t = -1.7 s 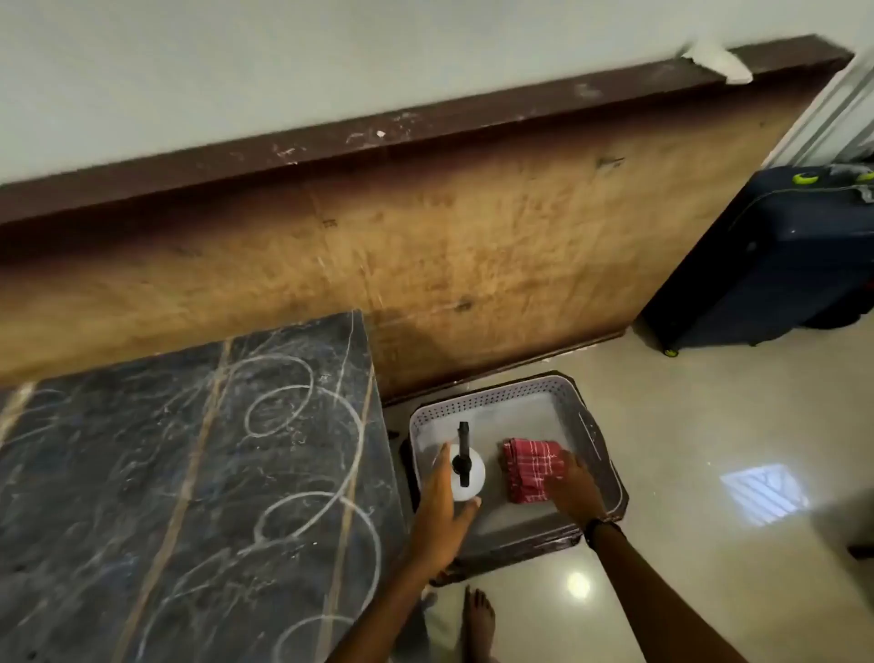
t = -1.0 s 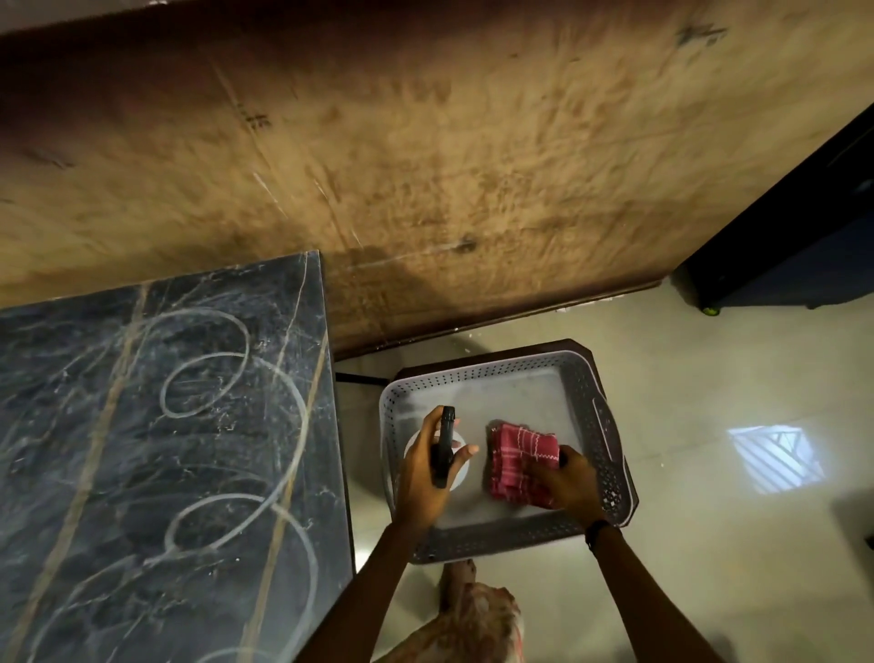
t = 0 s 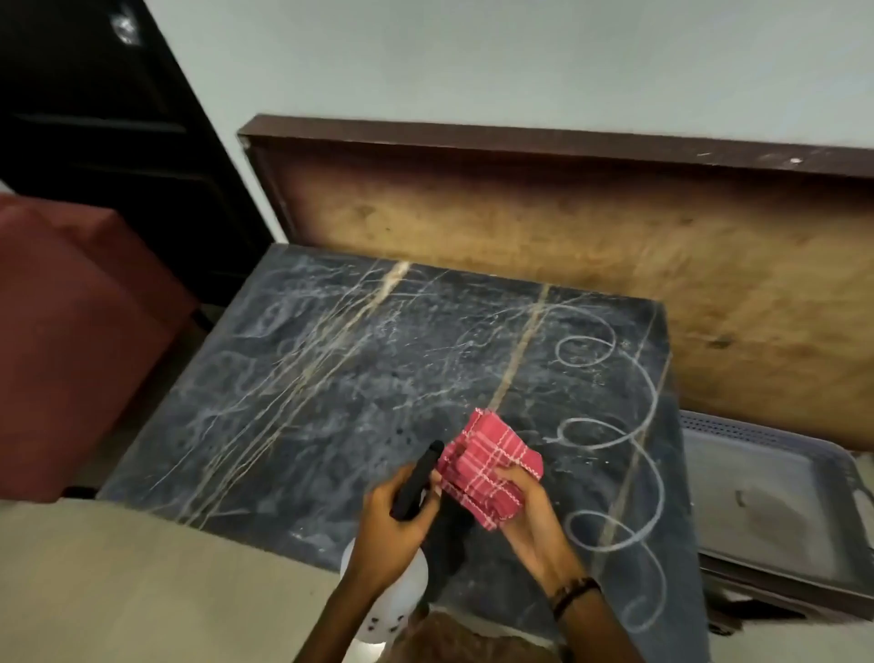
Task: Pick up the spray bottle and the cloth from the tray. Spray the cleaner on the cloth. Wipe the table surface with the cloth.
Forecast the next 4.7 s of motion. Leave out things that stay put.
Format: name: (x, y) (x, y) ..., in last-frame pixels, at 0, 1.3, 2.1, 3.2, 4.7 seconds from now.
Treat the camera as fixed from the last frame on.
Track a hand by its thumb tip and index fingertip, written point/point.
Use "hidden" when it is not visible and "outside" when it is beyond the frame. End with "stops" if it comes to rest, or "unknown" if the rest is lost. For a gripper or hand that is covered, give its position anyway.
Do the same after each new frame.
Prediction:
white spray bottle with black trigger: (392, 563) (265, 604) (206, 587) outside outside
red checked cloth: (489, 468) (350, 455) (288, 452) (177, 471) (203, 412)
left hand: (441, 492)/(441, 481) (349, 516)/(350, 507) (279, 482)/(277, 488) outside (35, 418)/(40, 426)
right hand: (488, 468)/(483, 453) (387, 417)/(349, 431) (318, 408)/(280, 428) (148, 510)/(152, 468) (172, 443)/(191, 402)

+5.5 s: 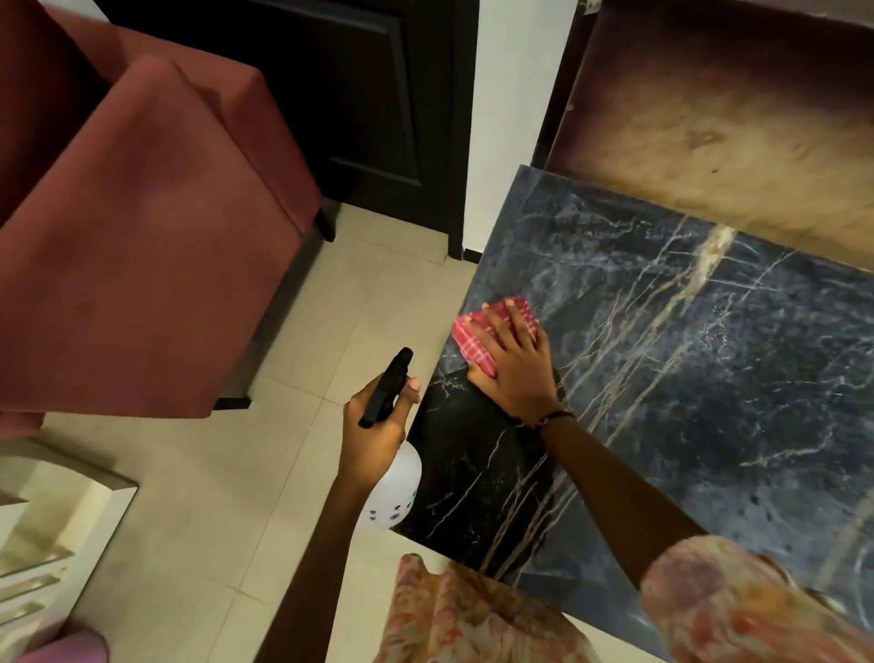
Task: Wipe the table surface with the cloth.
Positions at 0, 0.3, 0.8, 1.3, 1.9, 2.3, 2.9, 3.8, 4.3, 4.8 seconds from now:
white spray bottle with black trigger: (389, 458) (398, 433) (420, 388) (445, 353) (474, 309) (498, 283) (538, 279) (563, 294) (555, 310) (534, 393)
red checked cloth: (494, 335) (465, 393) (495, 290) (543, 275) (576, 243) (531, 240) (572, 240) (745, 280) (628, 330) (599, 332)
left hand: (414, 379)/(416, 392) (426, 360)/(427, 369) (452, 322)/(454, 330) (477, 291)/(475, 308) (508, 249)/(508, 263) (530, 227)/(533, 232) (572, 226)/(572, 236) (605, 249)/(606, 250) (591, 281)/(600, 281) (562, 363)/(585, 372)
right hand: (469, 372)/(476, 326) (449, 439)/(439, 389) (467, 322)/(476, 281) (516, 304)/(526, 264) (548, 270)/(558, 234) (502, 273)/(503, 233) (545, 265)/(551, 231) (702, 281)/(730, 261) (595, 354)/(610, 314) (558, 351)/(578, 311)

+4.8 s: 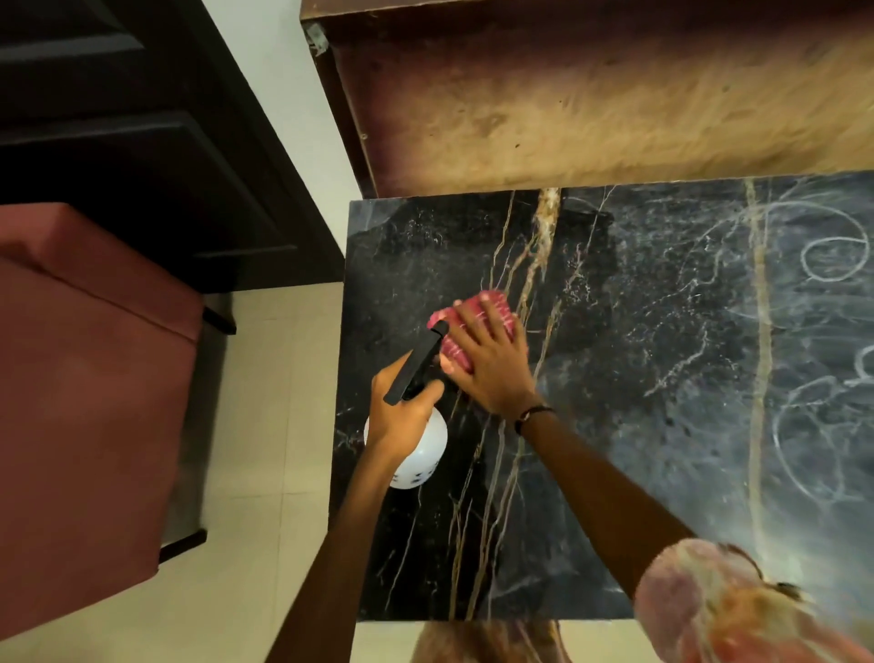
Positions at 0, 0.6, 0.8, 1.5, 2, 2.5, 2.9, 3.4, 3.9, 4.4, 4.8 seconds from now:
white spray bottle with black trigger: (410, 424) (387, 531) (389, 561) outside outside outside outside outside (627, 563) (623, 497) (631, 452)
red checked cloth: (472, 329) (518, 360) (479, 468) (504, 559) (490, 551) (745, 525) (730, 603) (711, 512) (798, 424) (787, 438) (669, 373)
left hand: (431, 381)/(446, 384) (408, 476)/(424, 464) (414, 502)/(432, 496) (429, 592)/(444, 626) (456, 654)/outside outside/(512, 655) outside (655, 639)/(684, 632) (650, 500)/(682, 493) (645, 444)/(675, 430) (647, 404)/(672, 392)
right hand: (443, 364)/(447, 318) (482, 392)/(493, 345) (468, 519)/(452, 461) (498, 616)/(474, 557) (470, 620)/(449, 557) (710, 561)/(709, 500) (712, 654)/(699, 585) (685, 561)/(673, 492) (759, 453)/(760, 401) (770, 486)/(759, 422) (657, 418)/(639, 369)

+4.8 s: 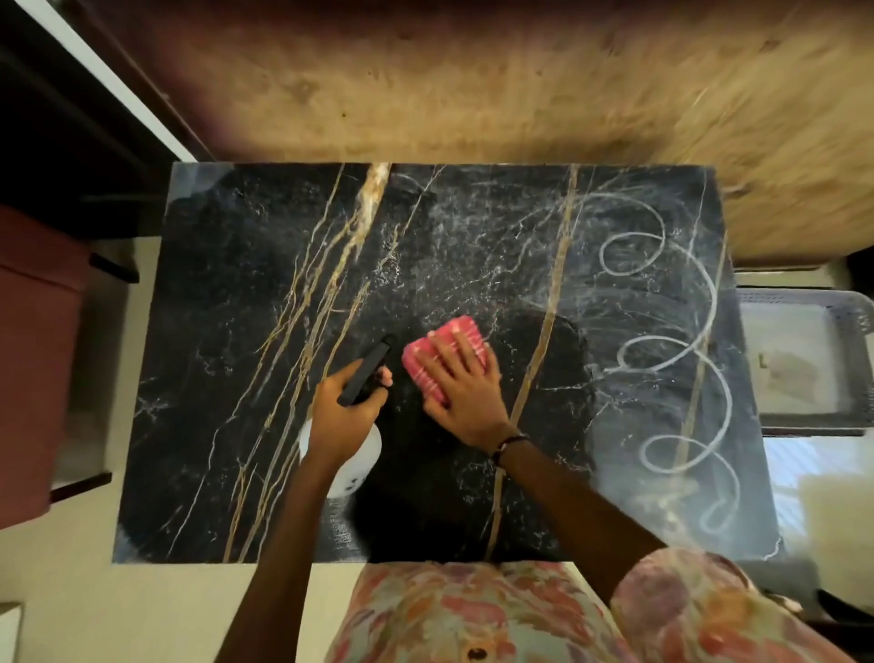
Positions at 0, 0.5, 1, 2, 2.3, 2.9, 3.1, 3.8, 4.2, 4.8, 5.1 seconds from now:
white spray bottle with black trigger: (345, 432) (367, 388) (363, 351) (345, 288) (336, 287) (334, 291) (344, 297) (461, 296) (500, 298) (529, 315) (546, 329)
red checked cloth: (445, 357) (528, 293) (523, 290) (433, 184) (455, 227) (362, 206) (480, 200) (618, 199) (558, 214) (615, 231) (721, 233)
left hand: (381, 389)/(393, 381) (404, 349)/(413, 340) (396, 312)/(408, 300) (376, 249)/(387, 239) (367, 249)/(377, 235) (370, 253)/(376, 243) (376, 261)/(387, 247) (484, 261)/(503, 249) (526, 265)/(541, 257) (554, 282)/(570, 275) (571, 294)/(590, 287)
right hand: (423, 397)/(423, 351) (501, 322)/(508, 283) (508, 326)/(507, 280) (406, 213)/(414, 181) (441, 263)/(437, 221) (352, 239)/(345, 206) (459, 230)/(467, 189) (590, 223)/(601, 187) (539, 250)/(537, 208) (589, 259)/(597, 219) (682, 245)/(701, 216)

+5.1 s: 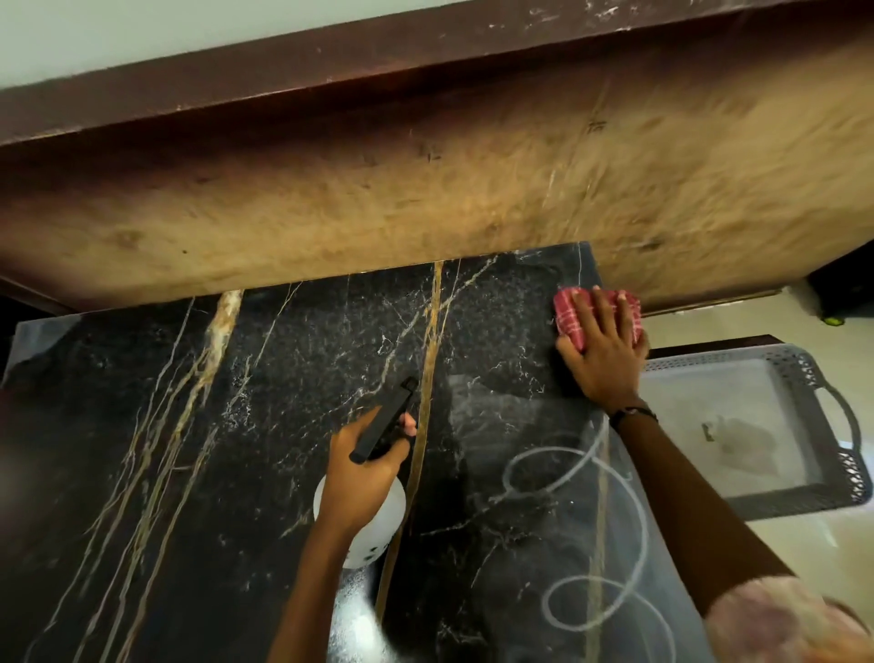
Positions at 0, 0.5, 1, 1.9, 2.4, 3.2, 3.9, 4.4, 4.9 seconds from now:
white spray bottle with black trigger: (365, 493) (385, 532) (392, 596) (416, 650) outside outside outside outside outside
red checked cloth: (598, 319) (611, 398) (459, 422) (593, 468) (541, 547) (642, 628) outside outside outside
left hand: (402, 437)/(416, 430) (421, 469)/(437, 466) (428, 523)/(442, 522) (446, 573)/(466, 568) (459, 620)/(478, 616) outside outside outside outside
right hand: (556, 338)/(578, 299) (581, 433)/(588, 381) (441, 472)/(429, 416) (567, 515)/(569, 455) (526, 603)/(512, 537) outside/(614, 597) outside/(616, 641) outside outside/(484, 651)

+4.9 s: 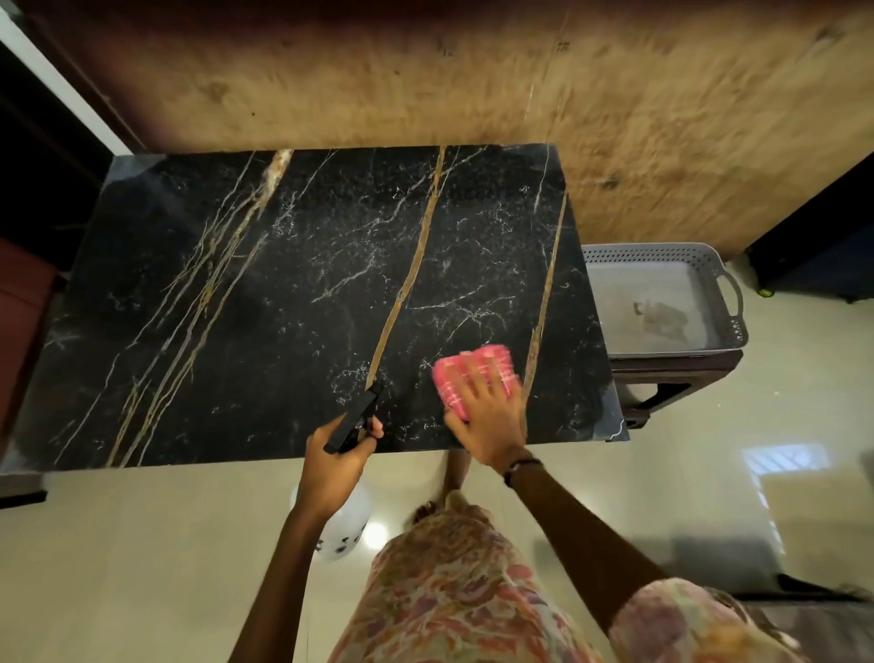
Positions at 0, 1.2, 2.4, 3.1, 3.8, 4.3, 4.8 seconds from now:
white spray bottle with black trigger: (336, 489) (360, 483) (375, 468) (414, 335) (444, 213) (445, 210) (420, 213)
red checked cloth: (474, 380) (615, 417) (617, 428) (581, 287) (545, 144) (548, 142) (506, 148)
left hand: (371, 434)/(382, 431) (397, 436)/(411, 431) (412, 423)/(428, 417) (440, 305)/(454, 296) (462, 193)/(474, 181) (463, 192)/(475, 177) (437, 191)/(449, 179)
right hand: (445, 410)/(452, 370) (575, 426)/(608, 397) (577, 435)/(601, 413) (549, 299)/(562, 279) (518, 155)/(534, 130) (534, 147)/(561, 136) (479, 155)/(490, 129)

